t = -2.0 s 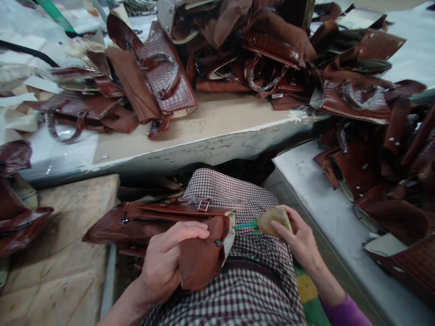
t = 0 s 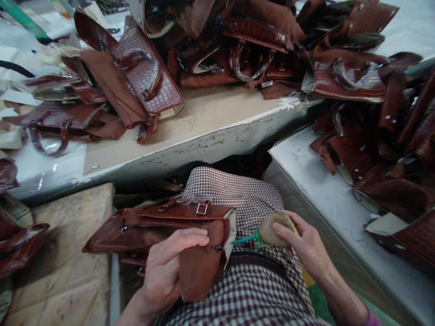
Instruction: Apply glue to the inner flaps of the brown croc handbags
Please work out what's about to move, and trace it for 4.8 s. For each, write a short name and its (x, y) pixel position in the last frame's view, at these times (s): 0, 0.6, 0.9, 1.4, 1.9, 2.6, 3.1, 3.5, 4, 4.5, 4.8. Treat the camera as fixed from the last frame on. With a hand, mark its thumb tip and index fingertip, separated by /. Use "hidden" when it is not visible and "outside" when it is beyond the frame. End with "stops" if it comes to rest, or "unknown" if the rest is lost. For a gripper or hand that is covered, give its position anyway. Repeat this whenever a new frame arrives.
brown croc handbag: (164, 231) (164, 230) (163, 231) (165, 231) (169, 233) (185, 216) (206, 212) (210, 243) (219, 233) (185, 212) (199, 226)
glue bottle with green nozzle: (274, 230) (274, 226) (271, 222) (275, 223) (274, 243) (316, 218) (334, 203) (300, 192) (294, 186) (253, 165) (294, 173)
left hand: (195, 253)/(208, 246) (195, 252)/(208, 246) (194, 252)/(207, 245) (193, 252)/(206, 244) (195, 264)/(207, 252) (190, 194)/(191, 197) (158, 205)/(156, 193) (169, 228)/(165, 220) (221, 215)/(229, 199) (237, 230)/(258, 227) (204, 187)/(213, 187)
right hand: (275, 223)/(274, 217) (275, 219)/(274, 213) (272, 222)/(277, 209) (275, 220)/(280, 209) (274, 233)/(271, 228) (316, 217)/(298, 211) (343, 198)/(316, 186) (315, 192)/(278, 183) (305, 179)/(274, 179) (267, 157)/(240, 165) (306, 166)/(291, 167)

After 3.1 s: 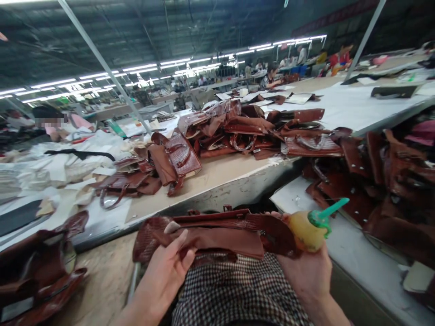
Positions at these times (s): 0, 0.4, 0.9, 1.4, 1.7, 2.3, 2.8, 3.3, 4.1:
brown croc handbag: (217, 238) (220, 268) (227, 261) (204, 240) (213, 257) stops
glue bottle with green nozzle: (307, 229) (281, 222) (277, 218) (249, 205) (277, 209) (287, 240) (275, 229) (274, 225) (275, 228)
left hand: (186, 235)/(187, 225) (190, 261)/(188, 253) (230, 250)/(235, 235) (241, 258)/(255, 252) (216, 224)/(223, 224) (224, 214)/(226, 216) stops
right hand: (313, 225)/(291, 217) (290, 221)/(266, 216) (283, 212)/(263, 214) (256, 198)/(241, 206) (280, 202)/(276, 206) (286, 236)/(287, 224) (273, 226)/(277, 218) (271, 223)/(278, 213) (273, 227)/(278, 215)

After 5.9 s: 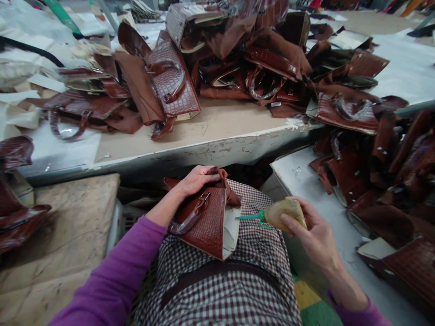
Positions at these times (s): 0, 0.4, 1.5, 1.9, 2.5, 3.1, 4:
brown croc handbag: (205, 217) (206, 216) (206, 217) (202, 187) (181, 208) (182, 213) (183, 212)
glue bottle with green nozzle: (282, 216) (280, 222) (278, 221) (309, 215) (281, 213) (277, 205) (271, 195)
left hand: (223, 178)/(223, 180) (223, 177)/(225, 178) (224, 178)/(224, 181) (200, 160)/(205, 162) (195, 211)/(201, 207) (198, 219)/(201, 214) (199, 218)/(202, 214)
right hand: (282, 216)/(286, 201) (281, 221)/(282, 207) (279, 217)/(276, 206) (317, 208)/(304, 210) (285, 211)/(286, 201) unknown

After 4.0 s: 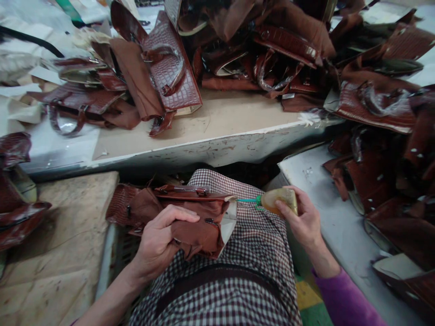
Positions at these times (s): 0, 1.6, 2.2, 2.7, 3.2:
glue bottle with green nozzle: (277, 202) (275, 219) (279, 221) (274, 225) (275, 244)
left hand: (194, 227)/(198, 224) (191, 243)/(199, 241) (190, 243)/(199, 241) (192, 245)/(201, 244) (192, 242)/(203, 242)
right hand: (276, 201)/(283, 189) (275, 217)/(280, 206) (278, 221)/(286, 210) (277, 220)/(277, 213) (278, 236)/(274, 228)

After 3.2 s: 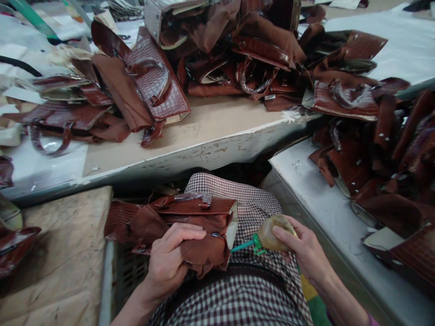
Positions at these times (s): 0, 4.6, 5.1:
glue bottle with green nozzle: (273, 235) (381, 211) (372, 203)
right hand: (275, 227)/(271, 221) (396, 212)/(386, 206) (392, 203)/(378, 201)

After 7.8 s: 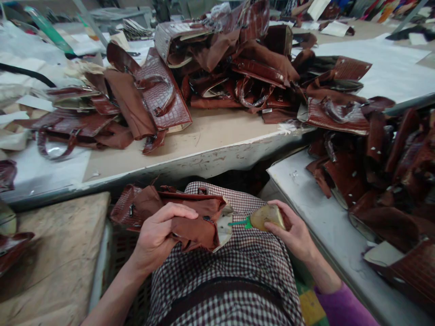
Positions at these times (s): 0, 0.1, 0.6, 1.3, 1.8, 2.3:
brown croc handbag: (175, 218) (175, 220) (175, 230) (175, 232) stops
glue bottle with green nozzle: (265, 219) (264, 221) (267, 229) (271, 239) (269, 249) (270, 251)
left hand: (187, 223)/(196, 222) (188, 224)/(197, 224) (185, 245)/(198, 244) (186, 250)/(201, 249) (189, 250)/(202, 249) (190, 250)/(200, 249)
right hand: (265, 224)/(268, 205) (266, 226)/(267, 207) (269, 229)/(271, 215) (272, 235)/(272, 227) (272, 245)/(269, 234) (273, 247)/(271, 234)

